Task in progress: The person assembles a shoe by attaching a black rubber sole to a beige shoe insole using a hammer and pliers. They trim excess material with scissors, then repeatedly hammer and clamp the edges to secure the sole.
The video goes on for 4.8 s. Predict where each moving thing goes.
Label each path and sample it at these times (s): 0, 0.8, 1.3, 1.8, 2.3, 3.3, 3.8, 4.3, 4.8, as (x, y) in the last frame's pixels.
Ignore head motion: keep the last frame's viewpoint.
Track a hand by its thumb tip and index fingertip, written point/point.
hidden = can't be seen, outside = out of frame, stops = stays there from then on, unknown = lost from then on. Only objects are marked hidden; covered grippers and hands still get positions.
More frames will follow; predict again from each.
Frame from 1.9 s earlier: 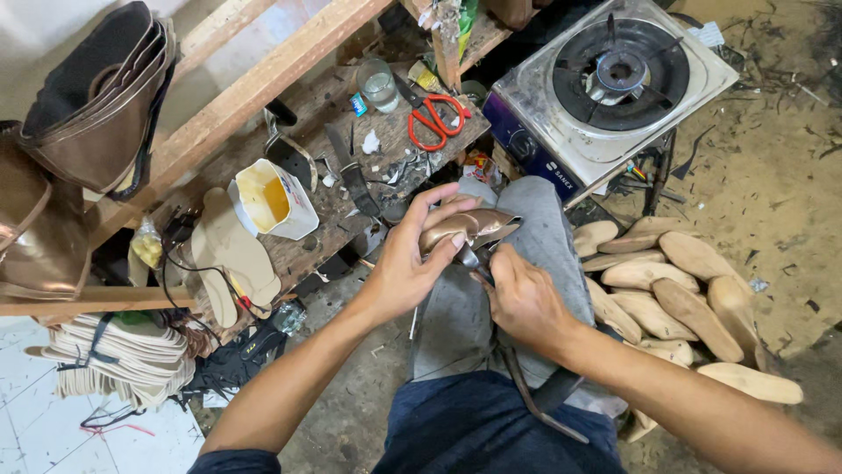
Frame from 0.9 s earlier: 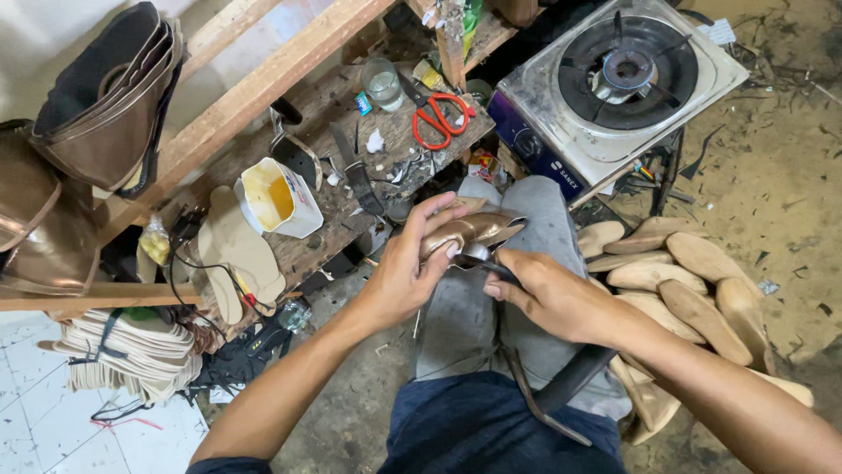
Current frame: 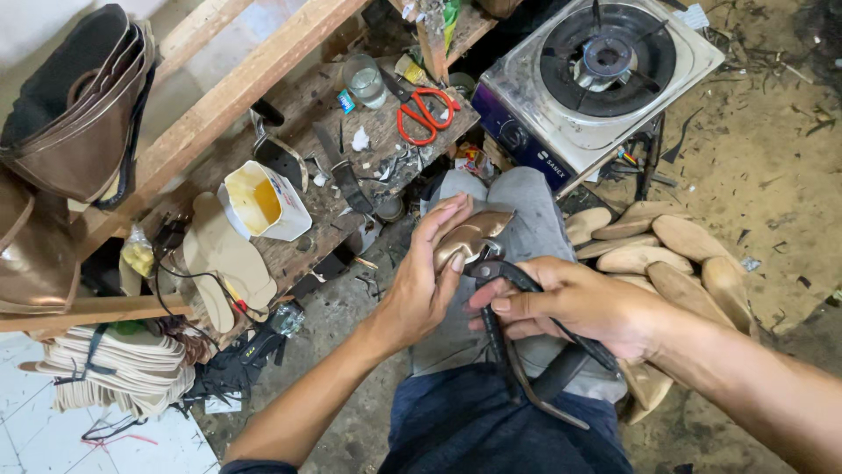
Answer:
bronze shoe on wooden last: (468, 236) (464, 224) (464, 226) (463, 227) (461, 228) (452, 228) (452, 224) (463, 244) (456, 230)
black metal pliers: (513, 303) (480, 265) (485, 267) (477, 273) (469, 283) (448, 296) (468, 359) stops
curved-head cobbler's hammer with black handle: (556, 375) (556, 375) (556, 375) (556, 375) (556, 375) (554, 380) (553, 382) (589, 281) (559, 270)
left hand: (461, 256)/(452, 204) (442, 243)/(432, 191) (444, 246)/(439, 198) (442, 251)/(439, 204) (442, 252)/(435, 214) (434, 247)/(432, 217) (428, 249)/(432, 209) (458, 273)/(464, 227) (459, 267)/(460, 216)
right hand: (499, 303)/(475, 304) (476, 281)/(491, 266) (483, 288)/(492, 269) (500, 285)/(495, 272) (470, 298)/(481, 283) (451, 319)/(456, 302) (575, 370)/(549, 345) (577, 316)/(583, 283) (536, 279)/(540, 266)

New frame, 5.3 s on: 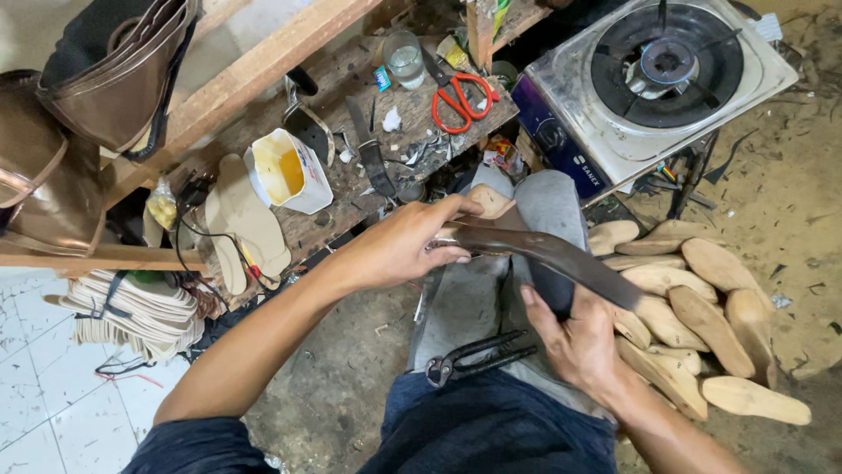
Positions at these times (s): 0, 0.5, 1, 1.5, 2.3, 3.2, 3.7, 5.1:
bronze shoe on wooden last: (479, 222) (479, 221) (487, 262) (517, 275) stops
curved-head cobbler's hammer with black handle: (553, 274) (548, 268) (602, 296) (688, 401) (562, 288) (643, 314) (583, 245) (679, 292)
left hand: (464, 260)/(476, 211) (463, 253)/(474, 208) (487, 244)/(483, 216) (511, 175)/(544, 217) (513, 174)/(545, 211) (513, 179)/(550, 216) (513, 174)/(543, 209) (506, 181)/(540, 214)
right hand: (531, 294)/(542, 264) (529, 290)/(547, 262) (566, 307)/(578, 277) (653, 397)/(663, 355) (546, 300)/(548, 297) (602, 308)/(600, 289) (561, 278)/(563, 288) (679, 301)/(636, 302)

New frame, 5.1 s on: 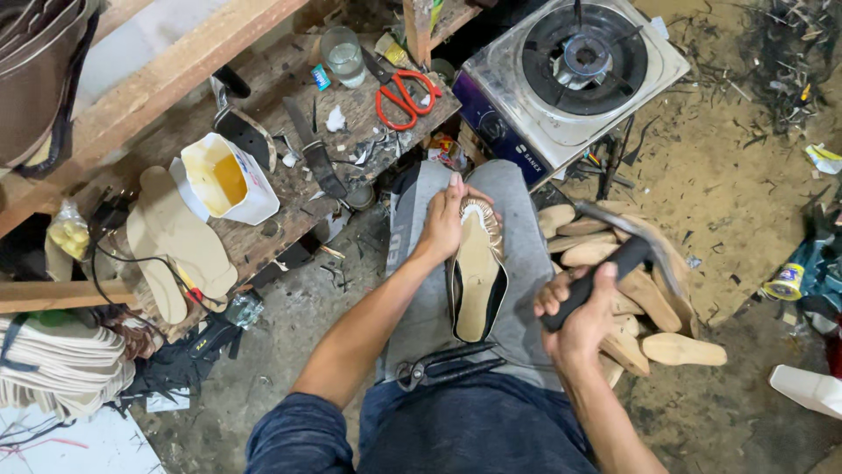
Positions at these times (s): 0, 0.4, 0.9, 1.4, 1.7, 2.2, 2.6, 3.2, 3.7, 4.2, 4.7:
bronze shoe on wooden last: (476, 270) (475, 270) (478, 271) (480, 271) (483, 273) (472, 276) (515, 262) (529, 250) (532, 257) (530, 265) (506, 242)
curved-head cobbler's hammer with black handle: (618, 263) (563, 241) (566, 225) (587, 289) (578, 262) (542, 379) (549, 391) stops
left hand: (454, 175)/(489, 205) (455, 177)/(485, 205) (458, 178)/(489, 206) (460, 172)/(499, 201) (459, 170)/(505, 207) (462, 224)/(471, 221) (468, 167)/(512, 144) (500, 144)/(531, 125) (535, 192)/(546, 139) (493, 141)/(553, 157) (449, 124)/(509, 143)
right hand: (619, 271)/(583, 278) (550, 263)/(529, 279) (562, 244)/(541, 263) (537, 281)/(540, 260) (556, 270)/(547, 252) (558, 364)/(552, 348) (558, 303)/(512, 271) (564, 307)/(544, 267) (573, 302)/(524, 272) (559, 323)/(553, 278) (525, 310)/(544, 272)

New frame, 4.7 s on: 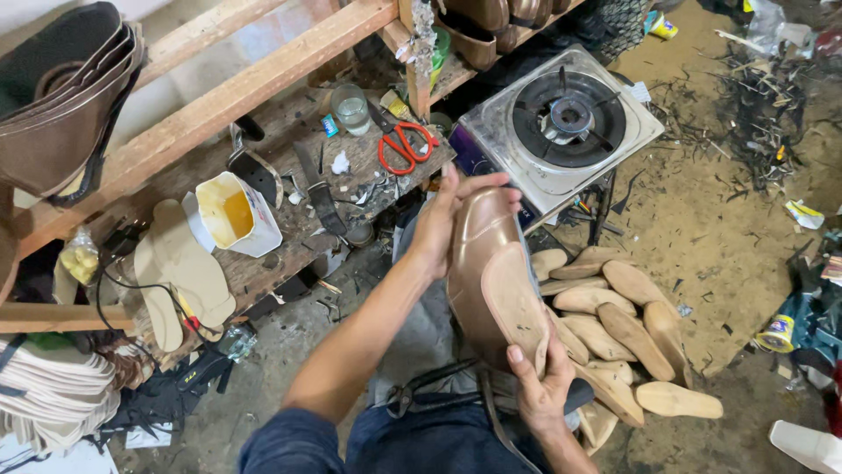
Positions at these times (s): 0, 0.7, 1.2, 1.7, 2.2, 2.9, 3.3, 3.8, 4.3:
bronze shoe on wooden last: (497, 283) (496, 298) (463, 275) (458, 276) (456, 279) (456, 284) (459, 281) (463, 282) (481, 280)
black metal pliers: (438, 387) (438, 387) (438, 387) (421, 395) (435, 390) (435, 390) (435, 390) (468, 364) (523, 321)
left hand: (445, 172)/(500, 191) (458, 282)/(482, 321) (486, 276)/(486, 207) (472, 256)/(467, 202) (473, 273)/(463, 209) (457, 315)/(457, 215) (471, 308)/(457, 211) (474, 298)/(466, 219) (489, 317)/(490, 249)
right hand: (516, 350)/(535, 313) (506, 336)/(528, 267) (478, 259)/(497, 214) (430, 406)/(429, 376) (471, 304)/(480, 271) (473, 293)/(474, 284) (461, 344)/(477, 334) (456, 374)/(452, 353) (522, 340)/(505, 325)

